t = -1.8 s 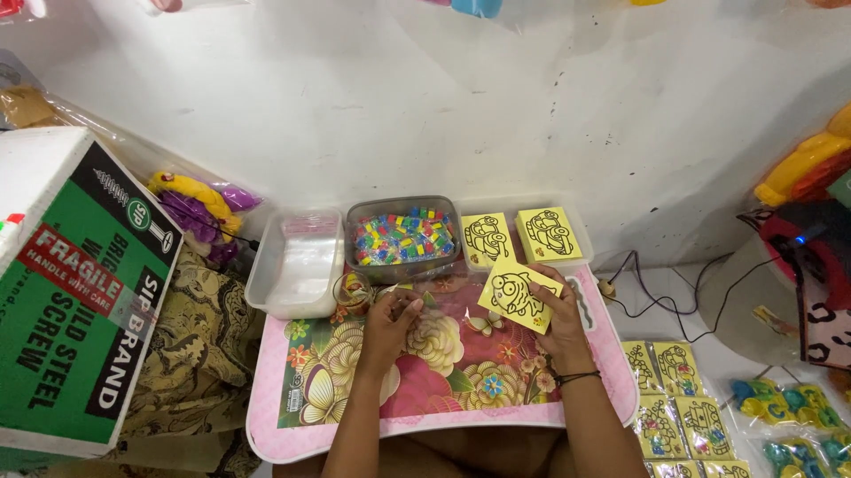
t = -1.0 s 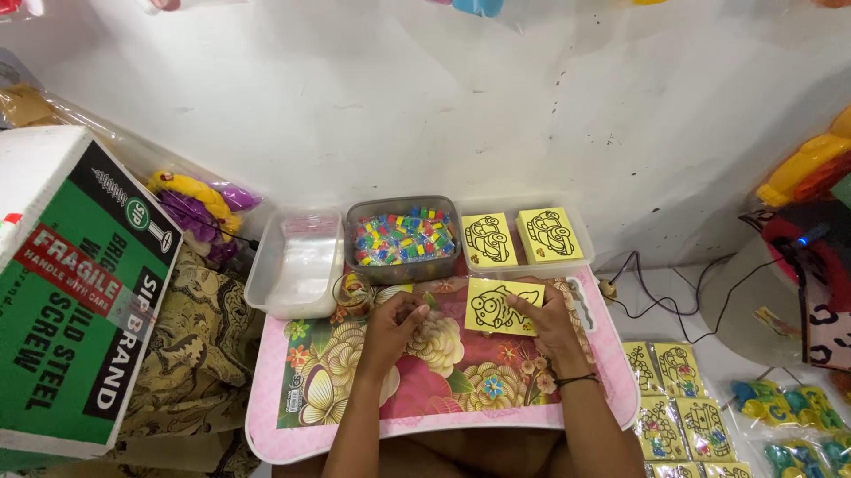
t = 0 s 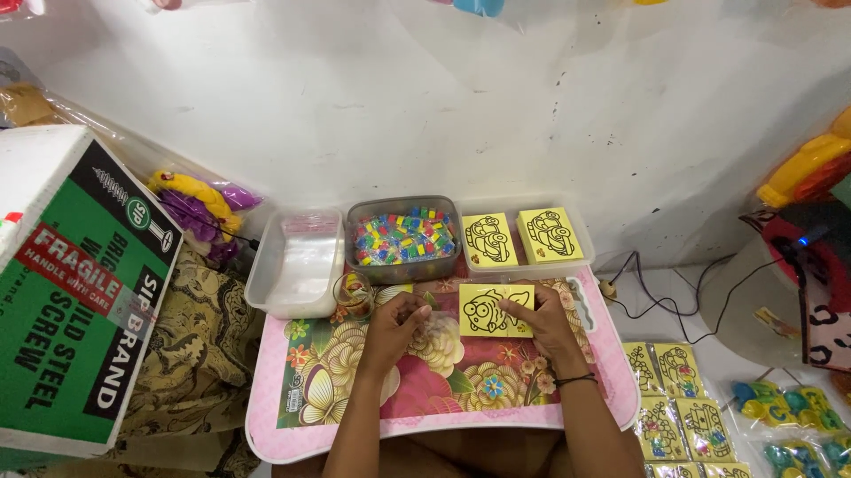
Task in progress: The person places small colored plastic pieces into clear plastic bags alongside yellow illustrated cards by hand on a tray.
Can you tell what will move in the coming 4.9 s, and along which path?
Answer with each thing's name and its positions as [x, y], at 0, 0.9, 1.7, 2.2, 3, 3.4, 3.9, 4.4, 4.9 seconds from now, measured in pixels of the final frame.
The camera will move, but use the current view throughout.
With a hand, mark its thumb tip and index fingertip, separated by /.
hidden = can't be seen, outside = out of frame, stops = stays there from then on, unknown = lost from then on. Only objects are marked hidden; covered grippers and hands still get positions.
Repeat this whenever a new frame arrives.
yellow card with fish drawing: [496, 309] [463, 307] [455, 306] [451, 306] [445, 307] [444, 307] [443, 305] [439, 303] [450, 313]
right hand: [502, 306]/[507, 293] [499, 299]/[500, 285] [497, 303]/[494, 290] [499, 305]/[494, 295] [498, 303]/[489, 297] [493, 306]/[487, 295] [502, 296]/[495, 292] [506, 295]/[501, 291] [482, 316]/[480, 302]

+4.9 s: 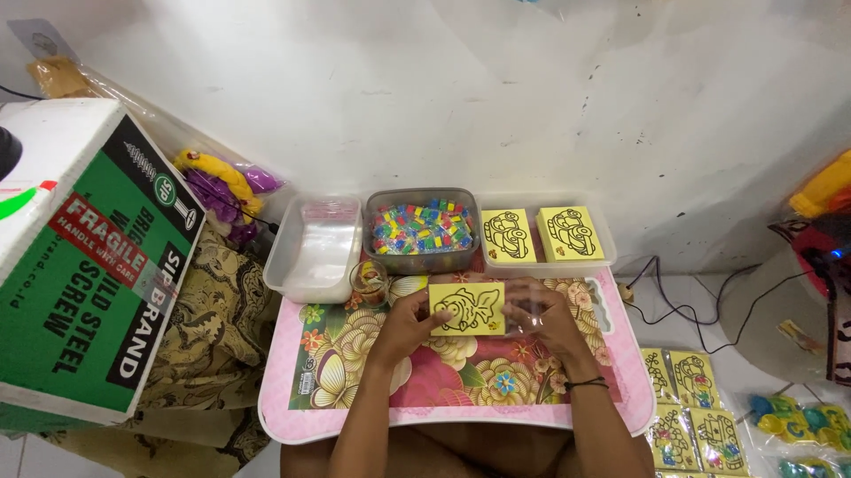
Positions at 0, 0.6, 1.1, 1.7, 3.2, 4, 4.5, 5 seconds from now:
left hand: [450, 315]/[449, 300] [446, 318]/[452, 294] [445, 317]/[450, 294] [443, 312]/[447, 292] [434, 299]/[435, 276] stops
right hand: [498, 314]/[497, 299] [504, 310]/[505, 309] [506, 309]/[505, 305] [505, 310]/[510, 279] [492, 332]/[501, 284] [495, 333]/[499, 288] [494, 332]/[497, 298] [497, 337]/[499, 288]

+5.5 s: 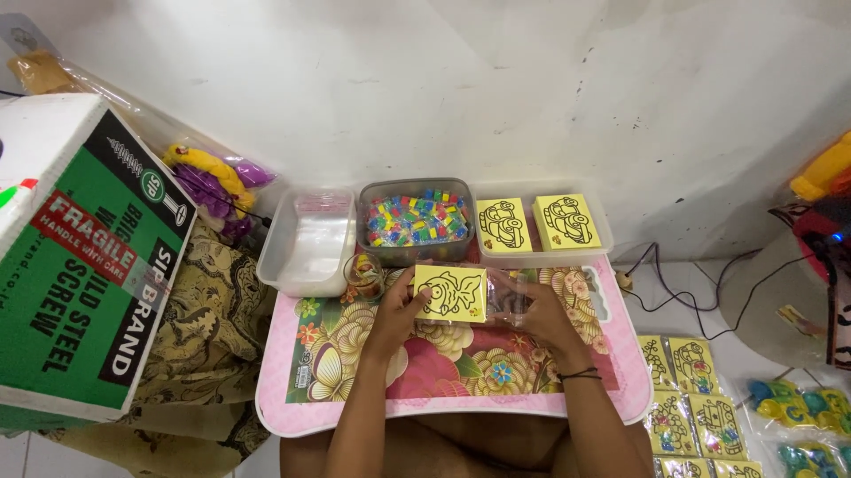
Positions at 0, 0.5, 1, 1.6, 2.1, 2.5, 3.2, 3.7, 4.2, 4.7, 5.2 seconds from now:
right hand: [489, 323]/[492, 271] [491, 321]/[495, 270] [493, 321]/[498, 274] [493, 315]/[497, 274] [494, 313]/[498, 275] [495, 313]/[500, 275] [493, 312]/[498, 281] [493, 308]/[497, 291] [497, 299]/[497, 283] [495, 299]/[492, 288] [497, 300]/[495, 293]

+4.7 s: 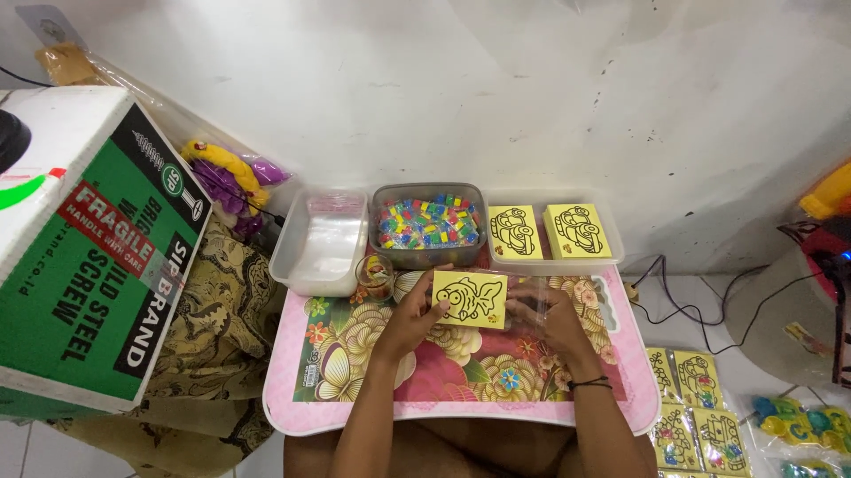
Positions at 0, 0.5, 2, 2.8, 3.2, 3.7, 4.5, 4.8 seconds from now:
left hand: [446, 300]/[451, 264] [442, 298]/[444, 273] [445, 296]/[451, 297] [441, 295]/[448, 295] [443, 298]/[449, 296] [444, 297]/[450, 297] [443, 298]/[448, 298] [439, 292]/[447, 290]
right hand: [504, 306]/[501, 295] [506, 307]/[504, 300] [510, 305]/[509, 290] [529, 282]/[518, 280] [533, 284]/[515, 294] [539, 282]/[511, 281] [526, 295]/[504, 287] [528, 292]/[508, 296]

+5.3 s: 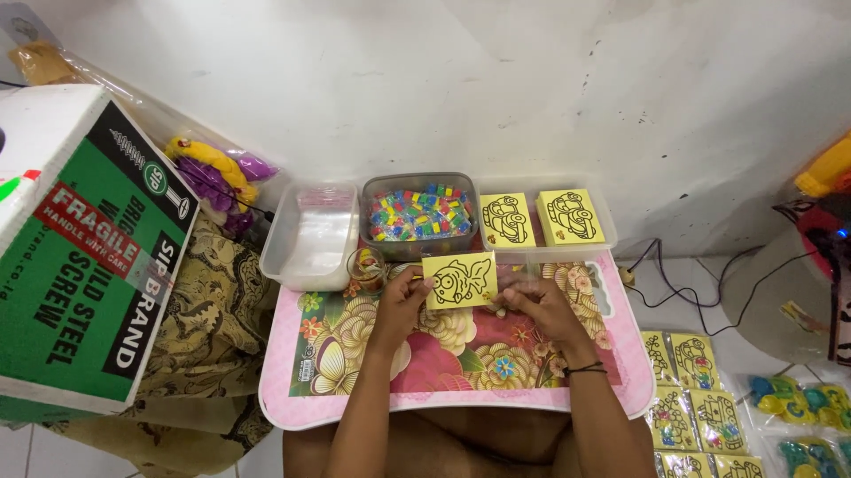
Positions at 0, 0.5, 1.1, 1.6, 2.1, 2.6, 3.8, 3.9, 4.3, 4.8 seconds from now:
strip of small colored plastic pieces: hidden hidden hidden hidden hidden hidden hidden hidden [396, 216] [453, 196]
right hand: [506, 295]/[496, 302] [520, 282]/[502, 268] [538, 268]/[504, 263] [573, 262]/[535, 263] [550, 268]/[513, 267] [533, 274]/[505, 279] [412, 220]/[401, 221] [410, 223]/[397, 219] [413, 222]/[415, 219] [465, 207]/[467, 194]

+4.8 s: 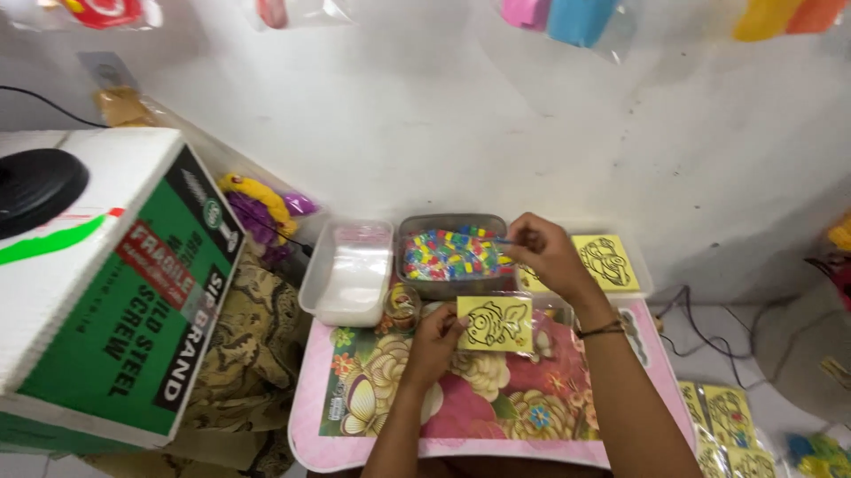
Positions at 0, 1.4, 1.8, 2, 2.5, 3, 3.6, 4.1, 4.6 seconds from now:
yellow card with fish drawing: [495, 324] [495, 328] [498, 339] [498, 338] [496, 343] stops
clear plastic bag: [509, 325] [511, 330] [513, 339] [514, 339] [514, 345] [517, 343] stops
strip of small colored plastic pieces: [495, 242] [522, 319] [516, 336] [514, 332] [499, 331] [497, 326] stops
left hand: [465, 318]/[471, 315] [468, 323]/[475, 323] [467, 328]/[474, 328] [468, 330]/[473, 328] [482, 335]/[481, 331] [483, 336]/[482, 331] [479, 339]/[482, 327] [479, 338]/[484, 331] [476, 335]/[480, 341]
right hand: [506, 253]/[508, 240] [533, 331]/[546, 302] [524, 345]/[530, 323] [521, 341]/[528, 328] [504, 338]/[518, 338] [510, 338]/[514, 332] [509, 331]/[518, 330] [505, 341]/[505, 334] [505, 340]/[509, 332]

